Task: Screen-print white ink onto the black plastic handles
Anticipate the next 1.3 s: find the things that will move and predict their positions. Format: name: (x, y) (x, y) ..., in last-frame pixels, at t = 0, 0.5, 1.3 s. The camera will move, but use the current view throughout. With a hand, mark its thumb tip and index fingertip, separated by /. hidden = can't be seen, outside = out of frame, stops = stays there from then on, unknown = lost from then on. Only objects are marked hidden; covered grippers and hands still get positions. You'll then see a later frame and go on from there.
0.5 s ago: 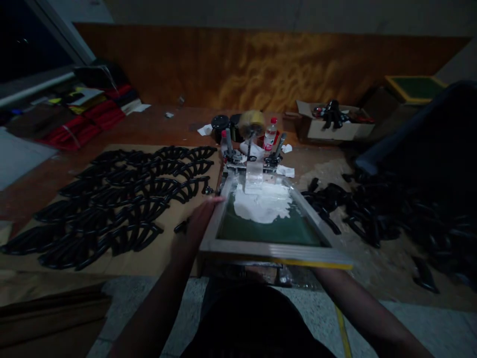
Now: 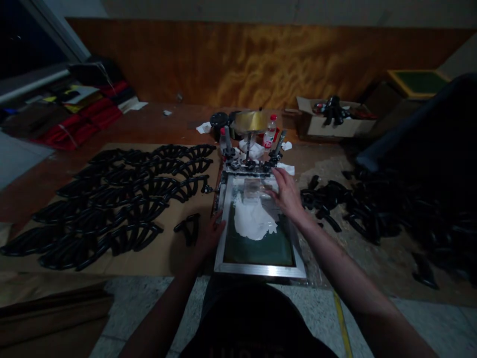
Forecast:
small ink squeegee: (252, 191) (260, 200) (247, 219)
right hand: (271, 190)/(272, 173) (264, 204)/(265, 201) (255, 226)/(251, 225)

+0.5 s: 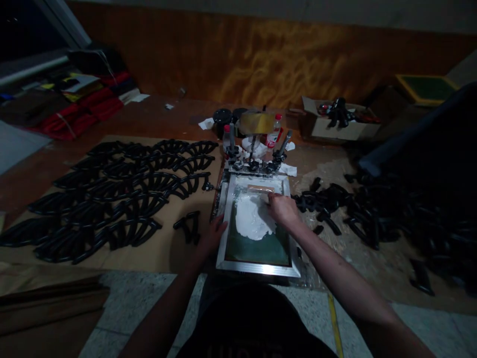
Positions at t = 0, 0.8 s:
small ink squeegee: (262, 200) (248, 219)
right hand: (266, 204)/(267, 201) (256, 226)/(252, 225)

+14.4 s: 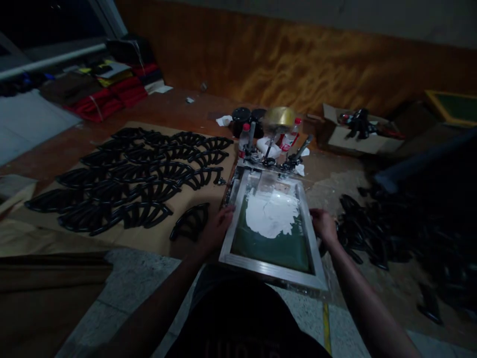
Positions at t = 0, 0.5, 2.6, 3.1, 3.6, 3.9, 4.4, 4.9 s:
aluminium screen-printing frame with green mesh: (271, 224) (267, 221) (299, 182) (295, 180) (268, 223) (263, 221) (267, 222) (269, 223)
small ink squeegee: (266, 184) (256, 216) (274, 156) (274, 156) (274, 156) (259, 194) (257, 216) (267, 187)
black plastic handle: hidden hidden (308, 227) (256, 215) hidden hidden hidden hidden
left hand: (232, 211)/(236, 208) (233, 222)/(232, 213) (196, 231)/(192, 234) (227, 164)/(230, 170) (231, 215)/(233, 208) (233, 223)/(231, 212) (234, 223)/(232, 214) (230, 211)/(234, 207)
right hand: (305, 206)/(305, 203) (266, 221)/(260, 221) (304, 230)/(303, 230) (262, 223)/(252, 218) (310, 200)/(304, 197) (265, 200)/(262, 194) (267, 224)/(260, 221) (275, 185)/(277, 170)

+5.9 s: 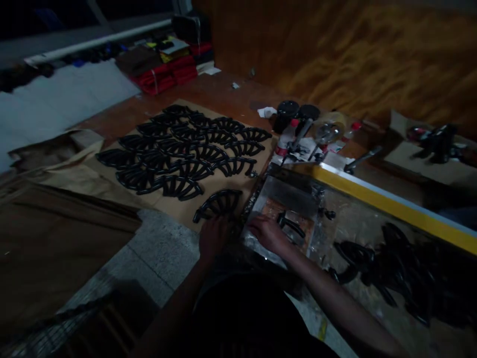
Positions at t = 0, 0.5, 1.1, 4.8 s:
black plastic handle: (223, 195) (223, 194) (231, 190) (239, 183)
black plastic handle: (213, 200) (214, 198) (222, 189) (231, 181)
black plastic handle: (205, 207) (206, 205) (214, 192) (224, 181)
black plastic handle: (199, 215) (198, 214) (205, 195) (217, 183)
left hand: (223, 226)/(221, 217) (222, 221)/(217, 210) (227, 209)/(226, 202) unknown
right hand: (249, 227)/(246, 230) (232, 206)/(234, 203) (237, 203)/(236, 204) (299, 231)/(292, 222)

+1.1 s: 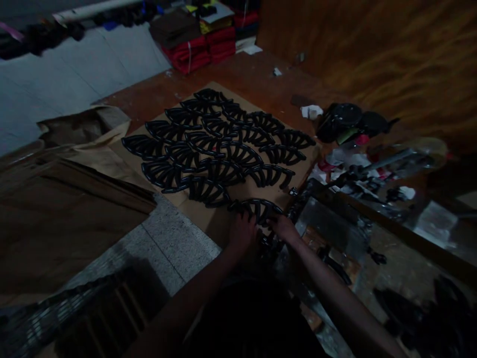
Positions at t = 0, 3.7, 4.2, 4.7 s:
aluminium screen-printing frame with green mesh: (440, 247) (440, 247) (357, 264) (314, 253)
small ink squeegee: (437, 223) (437, 223) (437, 223) (366, 260)
black plastic handle: (265, 206) (279, 205) stops
black plastic handle: (255, 204) (273, 203) stops
black plastic handle: (245, 205) (265, 202) stops
black plastic handle: (236, 207) (257, 203) stops
black plastic handle: (335, 266) hidden hidden (257, 236)
right hand: (268, 221)/(265, 220) (345, 279)/(336, 264) (386, 286)/(387, 286) (347, 256)/(343, 250)

